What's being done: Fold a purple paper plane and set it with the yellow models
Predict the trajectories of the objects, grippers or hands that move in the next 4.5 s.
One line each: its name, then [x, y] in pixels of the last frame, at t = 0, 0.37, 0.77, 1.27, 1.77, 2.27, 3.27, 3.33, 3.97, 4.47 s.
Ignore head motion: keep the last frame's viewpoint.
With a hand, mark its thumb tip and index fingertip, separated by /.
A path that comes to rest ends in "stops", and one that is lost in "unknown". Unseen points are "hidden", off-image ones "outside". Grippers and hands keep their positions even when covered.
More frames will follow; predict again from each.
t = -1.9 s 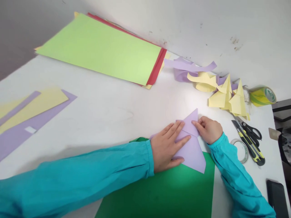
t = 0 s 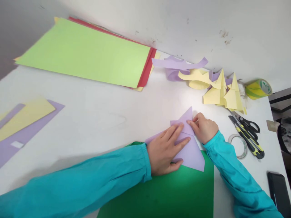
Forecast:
purple paper plane: [187, 142] [187, 143] [187, 143] [187, 143] [187, 144] [187, 144] [186, 144] [186, 143] [183, 144] [182, 147]
left hand: [181, 161]/[189, 139] [183, 162]/[189, 138] [182, 162]/[186, 134] [181, 161]/[186, 134] [182, 162]/[186, 134] [184, 163]/[186, 141] [184, 162]/[187, 139] [184, 162]/[187, 139] [180, 131]/[175, 124] [191, 142]/[186, 126]
right hand: [188, 121]/[194, 121] [188, 125]/[193, 122] [189, 130]/[192, 122] [190, 133]/[191, 123] [191, 134]/[187, 119] [189, 132]/[187, 115] [188, 133]/[187, 115] [188, 133]/[187, 115] [188, 135]/[190, 112] [186, 137]/[188, 128]

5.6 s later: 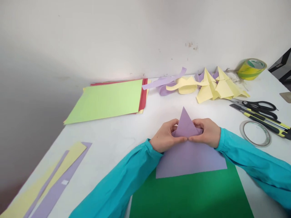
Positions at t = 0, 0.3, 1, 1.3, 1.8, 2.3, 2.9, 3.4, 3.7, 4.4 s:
purple paper plane: [189, 150] [191, 151] [190, 148] [188, 146] [189, 144] [191, 144] [189, 132] [190, 126] [191, 121] [194, 126]
left hand: [190, 139]/[187, 125] [190, 139]/[186, 126] [183, 133]/[179, 116] [180, 132]/[178, 116] [179, 131]/[177, 118] [181, 127]/[177, 129] [178, 120]/[177, 116] [175, 118]/[173, 113] [178, 122]/[175, 116] [172, 124]/[170, 119]
right hand: [190, 140]/[184, 129] [193, 141]/[185, 128] [192, 135]/[191, 128] [192, 134]/[196, 128] [192, 130]/[203, 127] [194, 128]/[203, 125] [213, 100]/[197, 114] [197, 123]/[193, 115] [197, 124]/[200, 104] [197, 144]/[193, 143]

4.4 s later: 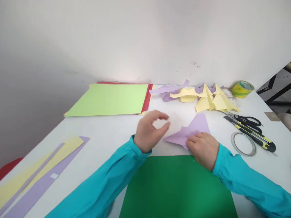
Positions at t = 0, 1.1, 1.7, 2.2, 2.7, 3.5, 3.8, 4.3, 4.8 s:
purple paper plane: [191, 132] [196, 141] [195, 131] [195, 127] [193, 127] [185, 128] [189, 132] [187, 132] [189, 137]
left hand: [173, 127]/[171, 123] [180, 146]/[179, 144] [180, 140]/[181, 140] [178, 132]/[179, 134] [177, 132]/[177, 133] [178, 137]/[180, 137] [177, 137]/[179, 128] [175, 139]/[174, 136] [181, 136]/[183, 127]
right hand: [192, 148]/[189, 147] [196, 137]/[188, 139] [197, 129]/[187, 133] [194, 124]/[197, 114] [196, 122]/[201, 110] [186, 134]/[181, 124] [185, 137]/[185, 127] [186, 139]/[184, 122] [180, 144]/[184, 129]

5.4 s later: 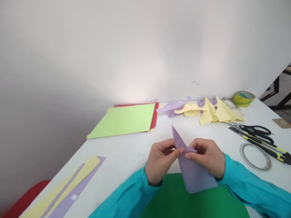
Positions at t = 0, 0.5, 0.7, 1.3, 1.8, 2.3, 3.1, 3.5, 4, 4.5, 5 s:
purple paper plane: [193, 167] [194, 165] [196, 167] [193, 175] [193, 173] [195, 168] [195, 162] [194, 161] [195, 161] [195, 168] [197, 173]
left hand: [186, 149]/[188, 146] [185, 147]/[187, 145] [179, 140]/[183, 139] [172, 133]/[174, 137] [168, 130]/[173, 137] [186, 150]/[184, 150] [187, 147]/[186, 148] [186, 147]/[187, 147] [186, 147]/[186, 151] [181, 140]/[180, 149] [175, 134]/[176, 143]
right hand: [184, 156]/[189, 154] [187, 150]/[190, 153] [186, 150]/[189, 153] [185, 156]/[187, 160] [185, 155]/[187, 159] [185, 152]/[188, 155] [189, 146]/[189, 147] [189, 148]/[190, 148] [189, 147]/[191, 149] [187, 153]/[189, 153] [187, 156]/[188, 156]

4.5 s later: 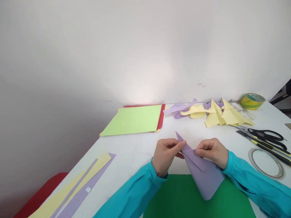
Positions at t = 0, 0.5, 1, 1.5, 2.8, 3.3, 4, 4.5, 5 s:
purple paper plane: [202, 170] [203, 174] [212, 164] [212, 170] [206, 183] [207, 185] [208, 178] [207, 180] [210, 182]
left hand: [188, 141]/[187, 150] [182, 135]/[183, 144] [193, 147]/[192, 144] [193, 150]/[193, 149] [194, 149]/[191, 157] [192, 147]/[190, 155] [200, 159]/[195, 162] [199, 162]/[191, 162] [199, 155]/[194, 161]
right hand: [194, 154]/[196, 155] [193, 158]/[195, 158] [200, 142]/[201, 146] [193, 155]/[190, 160] [192, 157]/[196, 161] [192, 155]/[195, 160] [193, 150]/[197, 154] [193, 151]/[195, 154] [194, 151]/[199, 152]

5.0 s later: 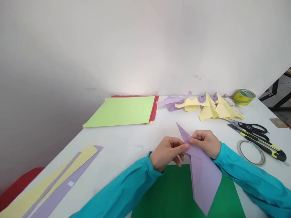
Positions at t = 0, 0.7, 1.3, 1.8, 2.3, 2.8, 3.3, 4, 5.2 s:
purple paper plane: [202, 171] [203, 172] [200, 166] [196, 162] [191, 155] [198, 181] [198, 183] [196, 188] [195, 169]
left hand: [193, 146]/[187, 153] [193, 149]/[186, 154] [190, 145]/[183, 150] [189, 144]/[182, 148] [184, 138]/[178, 143] [195, 165]/[188, 171] [194, 169]/[187, 173] [196, 171]/[189, 175] [197, 157]/[186, 162]
right hand: [187, 142]/[193, 144] [188, 141]/[194, 144] [188, 144]/[198, 145] [190, 147]/[197, 145] [190, 141]/[199, 145] [189, 144]/[191, 140] [189, 142]/[192, 143] [192, 134]/[194, 139] [189, 154]/[183, 155]

